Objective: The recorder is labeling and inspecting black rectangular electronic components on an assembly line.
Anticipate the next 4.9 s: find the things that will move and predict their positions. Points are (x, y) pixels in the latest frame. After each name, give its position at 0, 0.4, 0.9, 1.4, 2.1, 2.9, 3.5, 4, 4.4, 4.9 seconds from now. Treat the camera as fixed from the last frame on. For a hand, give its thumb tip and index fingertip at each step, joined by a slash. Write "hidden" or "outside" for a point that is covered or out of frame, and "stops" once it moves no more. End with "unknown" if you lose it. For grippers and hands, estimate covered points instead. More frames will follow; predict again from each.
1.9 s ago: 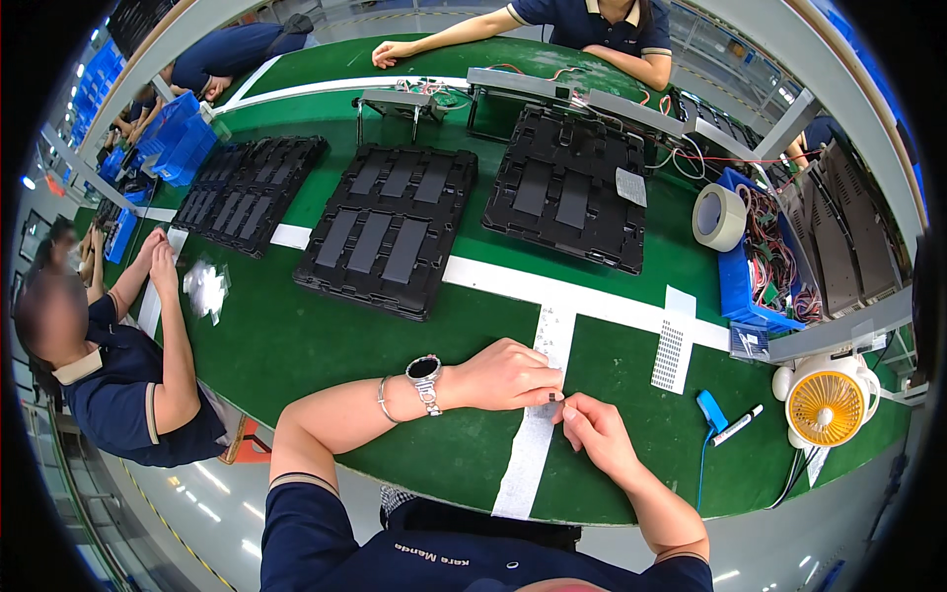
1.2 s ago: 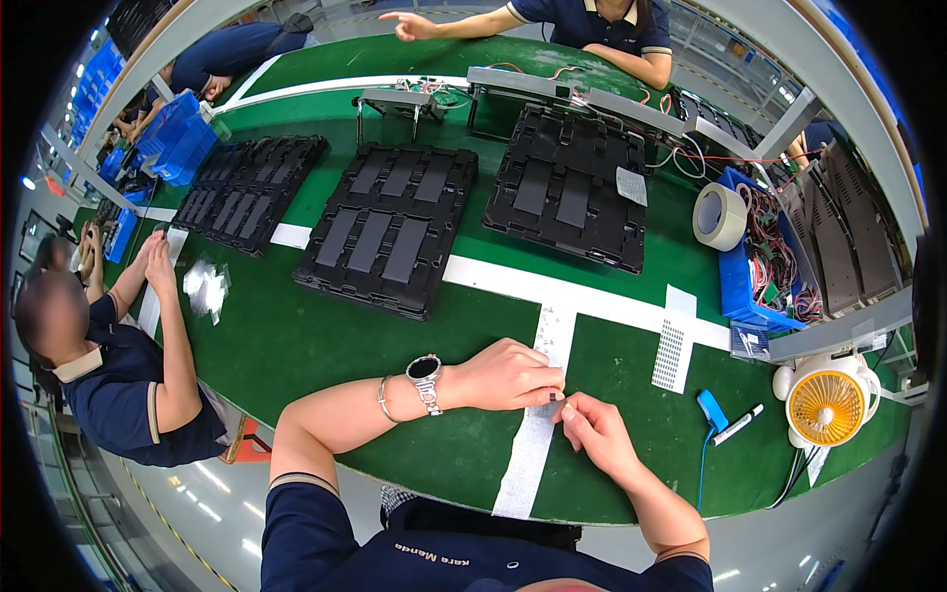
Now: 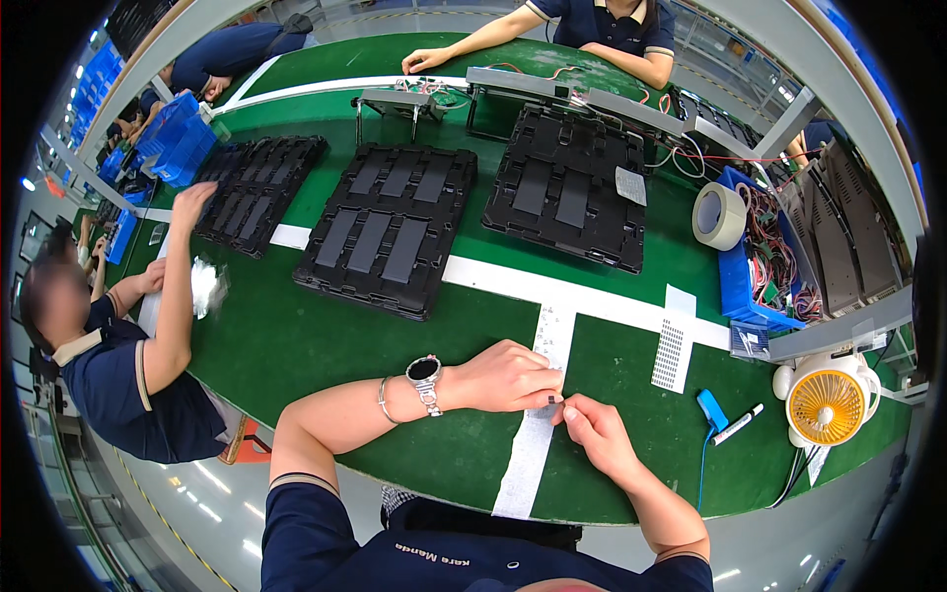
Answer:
left hand: (551, 400)/(540, 389) (555, 402)/(549, 388) (552, 402)/(547, 391) (551, 401)/(546, 391) (554, 400)/(553, 391) (551, 400)/(552, 392) (555, 400)/(553, 391) (558, 398)/(555, 391) (548, 378)/(584, 324) (287, 562)/(507, 546)

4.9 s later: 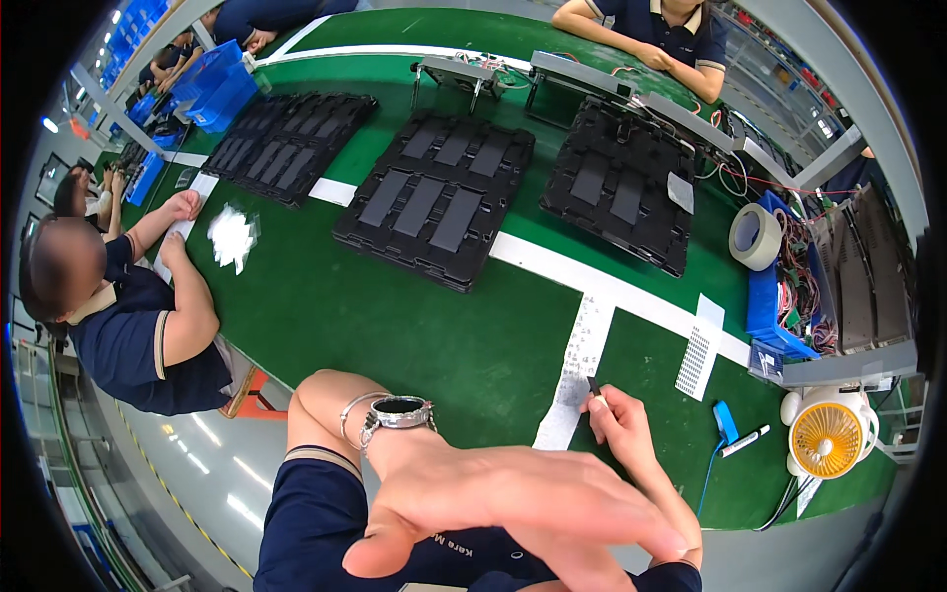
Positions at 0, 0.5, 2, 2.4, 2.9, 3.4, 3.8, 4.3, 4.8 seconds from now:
black plastic tray: (246, 136) (246, 136) (246, 136) (246, 136) (246, 136) (241, 128) (236, 106) (352, 82) (570, 399)
black rectangular component: hidden hidden hidden hidden hidden hidden hidden (278, 126) (512, 320)
black rectangular component: hidden hidden hidden hidden hidden hidden hidden (288, 83) (574, 315)
small thin black blade tool: (593, 386) (596, 388) (609, 375) (613, 381) (606, 388) (590, 389) (589, 388) (619, 370) (749, 386)
left hand: (330, 544)/(644, 510) (333, 571)/(664, 521) (292, 193)/(316, 132) (223, 174)/(232, 179) (210, 178)/(226, 188) (220, 154)/(224, 161) (210, 134)/(217, 126) (237, 171)/(249, 143) (467, 267)/(494, 257)
right hand: (592, 400)/(583, 415) (592, 403)/(584, 416) (604, 390)/(599, 400) (607, 390)/(604, 398) (600, 399)/(604, 402) (592, 402)/(595, 405) (589, 399)/(593, 402) (613, 379)/(605, 391) (742, 391)/(730, 380)

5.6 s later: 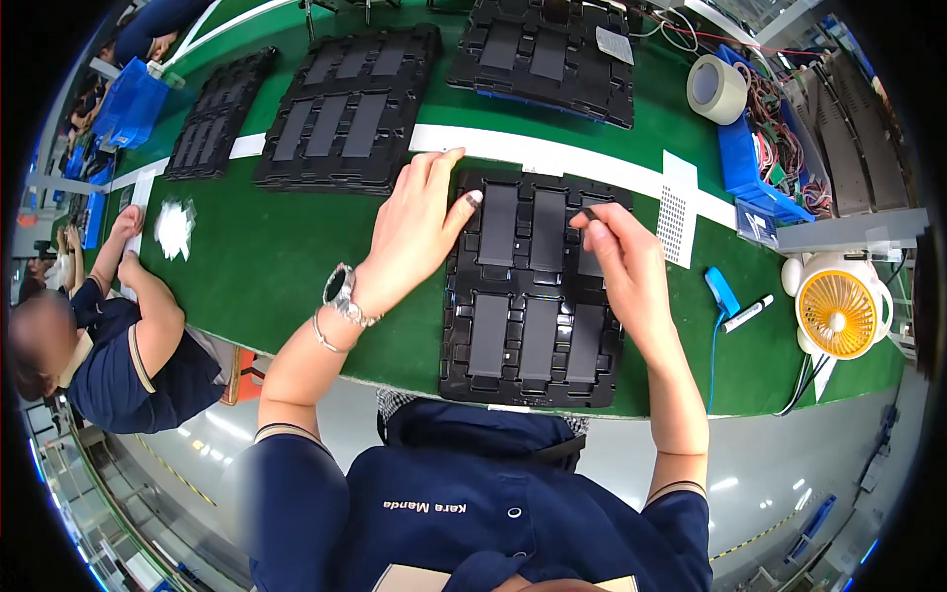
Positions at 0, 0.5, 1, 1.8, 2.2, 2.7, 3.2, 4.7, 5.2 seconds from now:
black rectangular component: (499, 225) (499, 218) (499, 218) (502, 225) (503, 222) (510, 229) (514, 244) (520, 252) (511, 242)
small thin black blade tool: (587, 215) (558, 264) (526, 315) hidden hidden hidden (547, 286) (539, 288) hidden
left hand: (471, 196)/(465, 161) (521, 304)/(514, 295) (523, 310)/(512, 300) (495, 271)/(508, 230) (499, 244)/(499, 203) (516, 275)/(532, 250) (519, 295)/(533, 278) (520, 306)/(529, 283) (513, 286)/(529, 272)
right hand: (594, 226)/(584, 221) (536, 308)/(536, 305) (524, 316)/(531, 312) (554, 261)/(559, 279) (556, 256)/(559, 275) (558, 281)/(560, 296) (548, 285)/(547, 296) (542, 288)/(543, 302) (549, 276)/(560, 287)

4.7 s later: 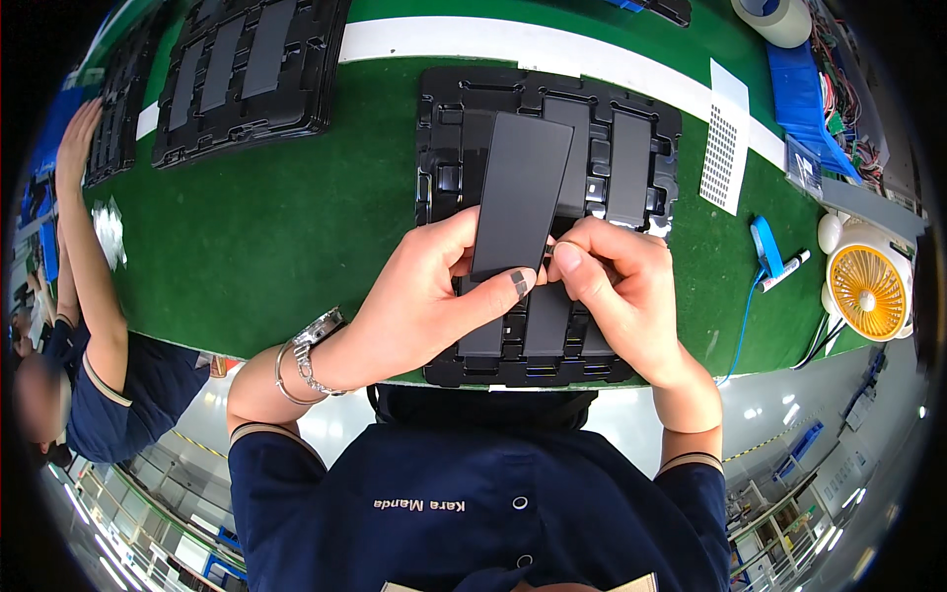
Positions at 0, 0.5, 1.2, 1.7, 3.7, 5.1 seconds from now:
black rectangular component: (521, 200) (507, 183) (475, 129) stops
black rectangular component: (571, 151) (571, 151) (571, 151) (571, 151) (567, 176) (561, 184)
small thin black blade tool: (550, 249) hidden hidden (532, 270) hidden (577, 250)
left hand: (525, 281)/(535, 241) (514, 252)/(535, 225) (478, 201)/(487, 148) (525, 273)/(514, 254) (567, 237)/(579, 196) (550, 260)/(560, 250)
right hand: (555, 252)/(555, 266) (564, 227)/(577, 238) (585, 233)/(586, 238) (532, 275)/(539, 272) (625, 228)/(622, 248) (583, 251)/(581, 264)

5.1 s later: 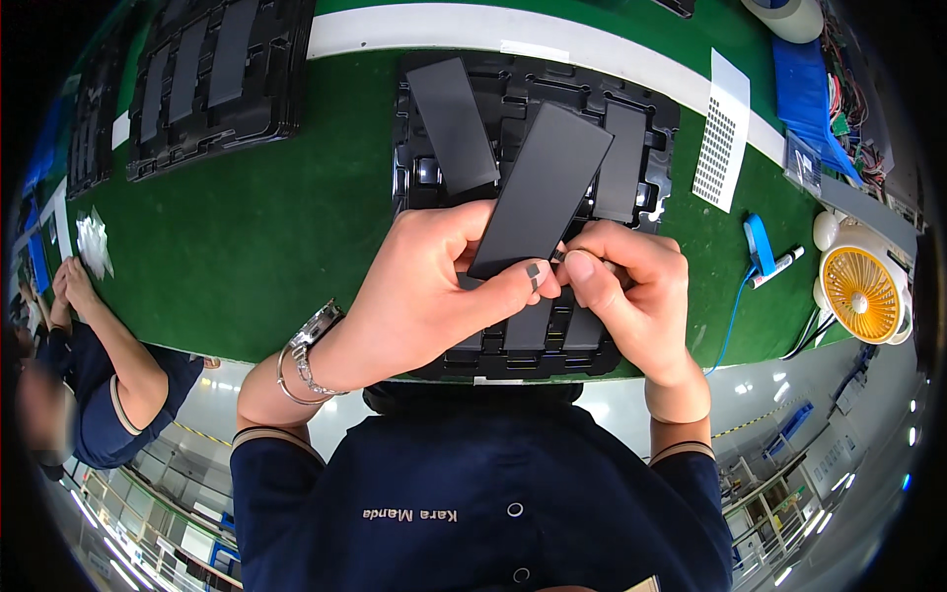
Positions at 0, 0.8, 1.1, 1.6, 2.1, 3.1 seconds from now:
black rectangular component: (542, 194) (539, 193) (540, 193) (541, 193) (532, 185) (565, 154)
left hand: (530, 269)/(541, 256) (536, 269)/(542, 255) (534, 270)/(541, 258) (534, 271)/(540, 258) (509, 227)/(542, 232) (562, 259)/(552, 233)

